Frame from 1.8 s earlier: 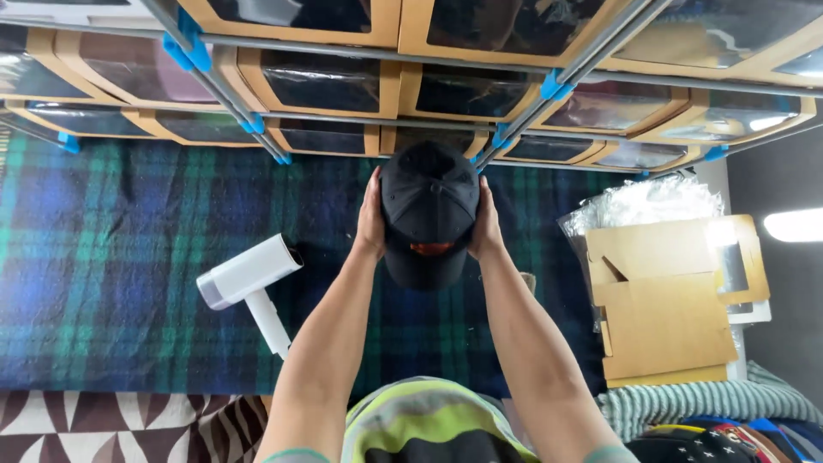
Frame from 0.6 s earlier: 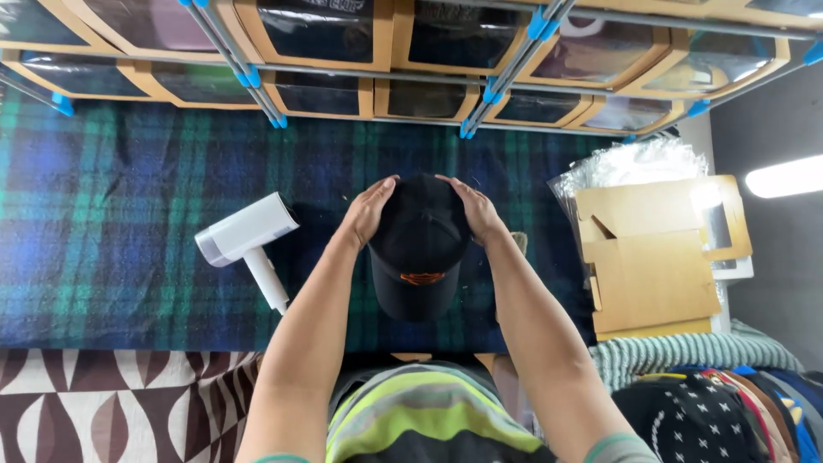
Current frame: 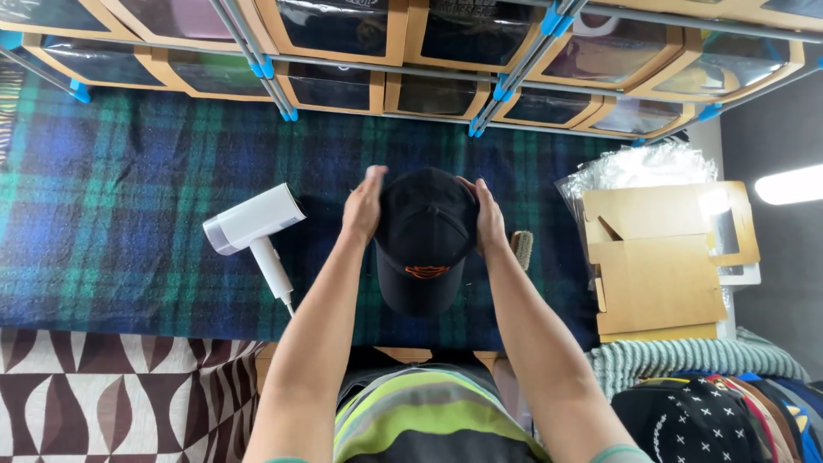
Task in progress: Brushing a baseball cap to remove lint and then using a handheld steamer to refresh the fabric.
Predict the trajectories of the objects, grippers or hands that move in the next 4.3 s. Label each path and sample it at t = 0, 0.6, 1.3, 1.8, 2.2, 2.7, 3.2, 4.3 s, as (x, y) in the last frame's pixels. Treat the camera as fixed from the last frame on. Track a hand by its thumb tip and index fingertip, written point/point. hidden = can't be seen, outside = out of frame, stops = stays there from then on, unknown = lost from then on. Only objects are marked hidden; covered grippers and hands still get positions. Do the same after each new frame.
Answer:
wooden bristle brush: (519, 257) (519, 257) (519, 257) (517, 268) (511, 232) (537, 207) (479, 231) (468, 198)
left hand: (371, 169)/(382, 169) (371, 251)/(373, 239) (414, 165)/(415, 168) (367, 247)/(359, 240) (384, 279)/(380, 268) (388, 286)/(377, 267) (382, 264)/(365, 242) (405, 235)/(390, 202)
right hand: (475, 182)/(450, 178) (483, 222)/(473, 211) (452, 172)/(438, 172) (503, 283)/(530, 274) (507, 258)/(512, 246) (555, 234)/(531, 208) (494, 256)/(485, 237) (499, 221)/(487, 208)

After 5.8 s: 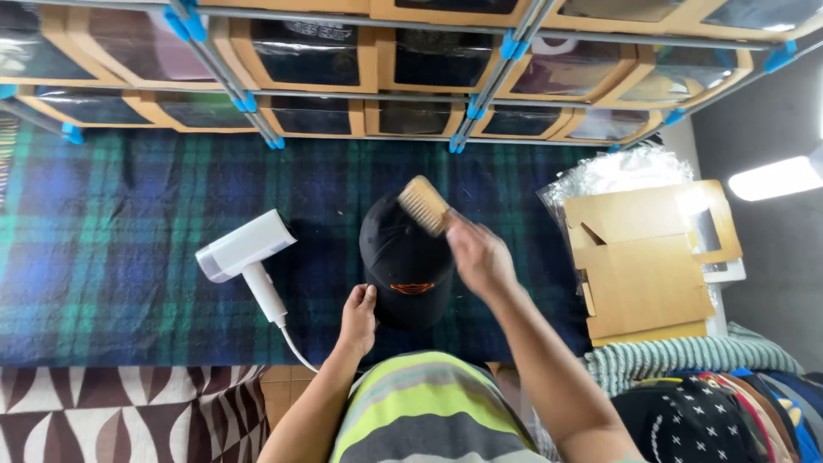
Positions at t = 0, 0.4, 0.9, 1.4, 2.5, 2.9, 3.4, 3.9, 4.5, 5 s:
wooden bristle brush: (432, 213) (466, 225) (441, 249) (447, 243) (365, 189) (338, 251) (347, 269) (381, 217) (356, 195) (339, 238)
left hand: (373, 286)/(378, 290) (366, 285)/(371, 288) (367, 296)/(376, 305) (385, 297)/(387, 289) (354, 207)/(352, 177) (334, 259)/(329, 247) (349, 271)/(347, 264) (368, 230)/(363, 209) (336, 218)/(340, 197) (333, 249)/(329, 250)
right hand: (453, 235)/(448, 229) (477, 238)/(464, 233) (457, 276)/(453, 258) (452, 279)/(458, 272) (409, 264)/(404, 253) stops

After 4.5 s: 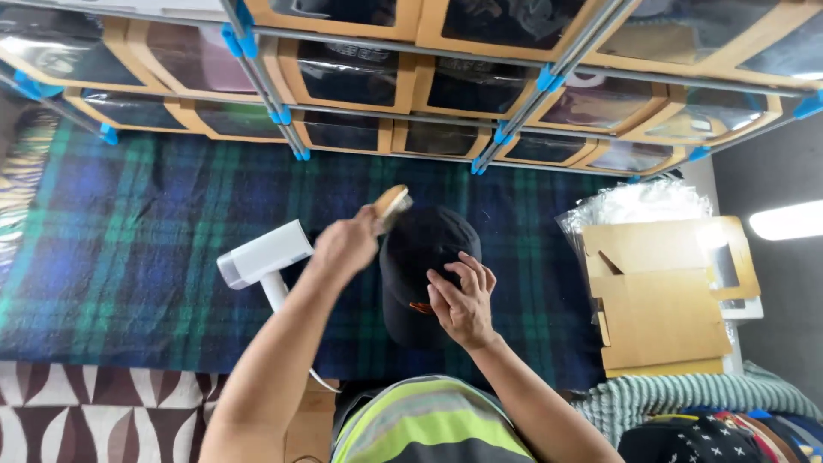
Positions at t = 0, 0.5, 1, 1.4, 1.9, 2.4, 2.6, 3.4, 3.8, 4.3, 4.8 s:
wooden bristle brush: (385, 213) (361, 253) (435, 250) (460, 197) (456, 202) (497, 238) (512, 275) (526, 291) (422, 341) (471, 330) (516, 313)
left hand: (364, 235)/(369, 213) (355, 263)/(350, 264) (410, 290)/(394, 279) (398, 303)/(382, 283) (395, 306)/(383, 292) (391, 305)/(382, 294) (395, 305)/(387, 296) (392, 308)/(392, 305) (383, 313)/(388, 315) stops
right hand: (432, 286)/(428, 275) (436, 286)/(434, 275) (461, 290)/(458, 268) (485, 213)/(478, 204) (476, 202)/(483, 219) (515, 259)/(509, 251) (517, 294)/(516, 288) (523, 313)/(526, 310) (439, 353)/(440, 340) (485, 341)/(488, 327) (529, 331)/(532, 319)

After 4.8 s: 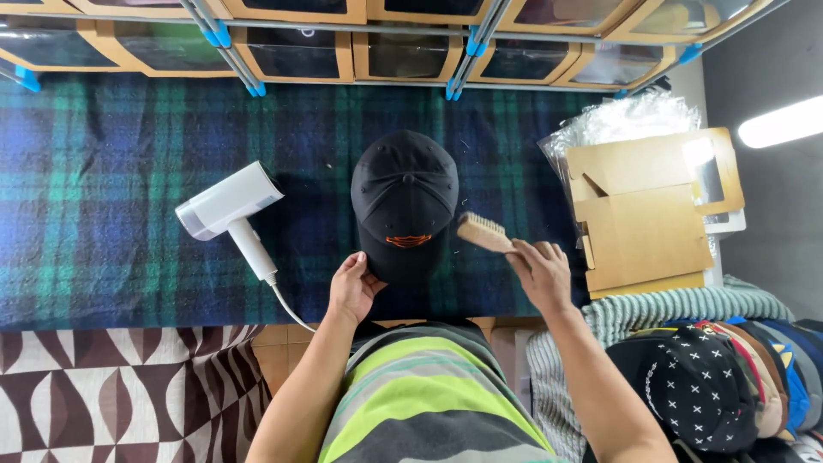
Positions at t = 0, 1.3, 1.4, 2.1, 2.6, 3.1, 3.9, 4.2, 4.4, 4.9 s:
wooden bristle brush: (495, 239) (446, 213) (435, 194) (391, 175) (331, 180) (339, 209) (345, 179) (368, 170) (347, 146) (345, 161)
left hand: (362, 255)/(366, 255) (361, 255)/(367, 255) (362, 255)/(369, 256) (387, 194)/(372, 163) (326, 181)/(321, 176) (335, 212)/(330, 205) (341, 190)/(333, 170) (358, 186)/(355, 157) (352, 148)/(340, 151) (341, 174)/(339, 164)
right hand: (509, 255)/(512, 243) (462, 242)/(459, 232) (450, 218)/(452, 214) (427, 217)/(425, 201) (424, 213)/(419, 203) (419, 215)/(416, 204) (423, 213)/(421, 203) (411, 220)/(407, 213) stops

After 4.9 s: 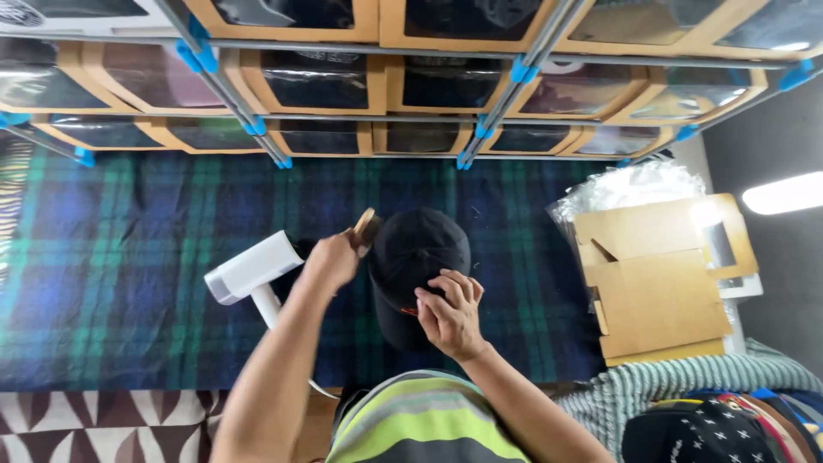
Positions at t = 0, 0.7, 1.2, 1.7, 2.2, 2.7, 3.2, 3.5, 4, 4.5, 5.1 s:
wooden bristle brush: (360, 235) (430, 283) (512, 277) (509, 281) stops
white handheld steamer: (257, 278) (257, 278) (257, 281) (200, 257) (374, 207) (423, 208) (423, 206) (441, 206) (392, 205) (334, 206) (320, 235)
left hand: (357, 248)/(355, 237) (432, 316)/(417, 292) (283, 307)/(250, 310) (233, 276)/(210, 273) (375, 245)/(347, 222) (402, 238)/(389, 213) (395, 232)/(386, 207) (412, 234)/(404, 208) (375, 237)/(355, 212) (330, 223)/(317, 227) (322, 251)/(314, 252)
right hand: (420, 299)/(416, 294) (438, 332)/(438, 299) (509, 303)/(520, 277) (505, 298)/(506, 288) (417, 263)/(447, 231) (413, 270)/(454, 230) (414, 272)/(464, 232) (413, 273)/(464, 234) (415, 272)/(464, 232) stops

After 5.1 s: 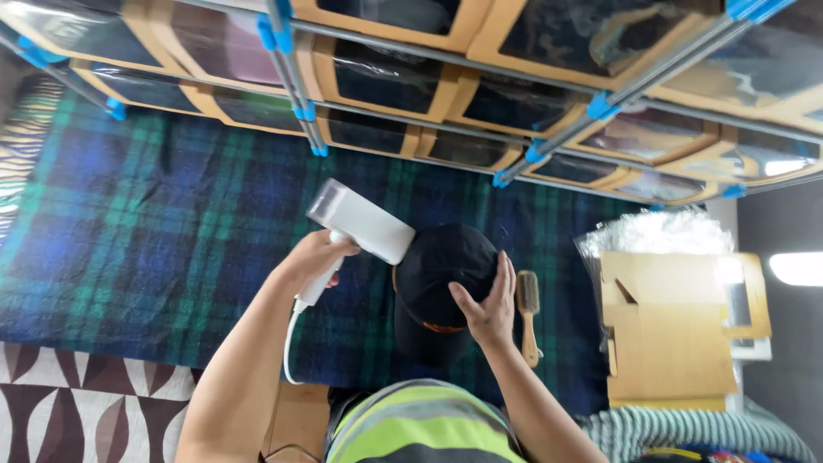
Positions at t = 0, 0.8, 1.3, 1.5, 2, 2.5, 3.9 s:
white handheld steamer: (354, 231) (504, 221) (368, 212) (349, 246) (402, 252) (389, 257) (401, 253)
left hand: (356, 250)/(345, 249) (474, 231)/(462, 222) (373, 227)/(359, 228) (356, 271)/(337, 267) (398, 288)/(369, 275) (384, 294)/(359, 284) (396, 288)/(371, 274)
right hand: (451, 286)/(503, 253) (445, 290)/(499, 259) (449, 288)/(499, 253) (449, 295)/(490, 245) (449, 248)/(439, 228) (452, 250)/(444, 224) (464, 256)/(467, 231)

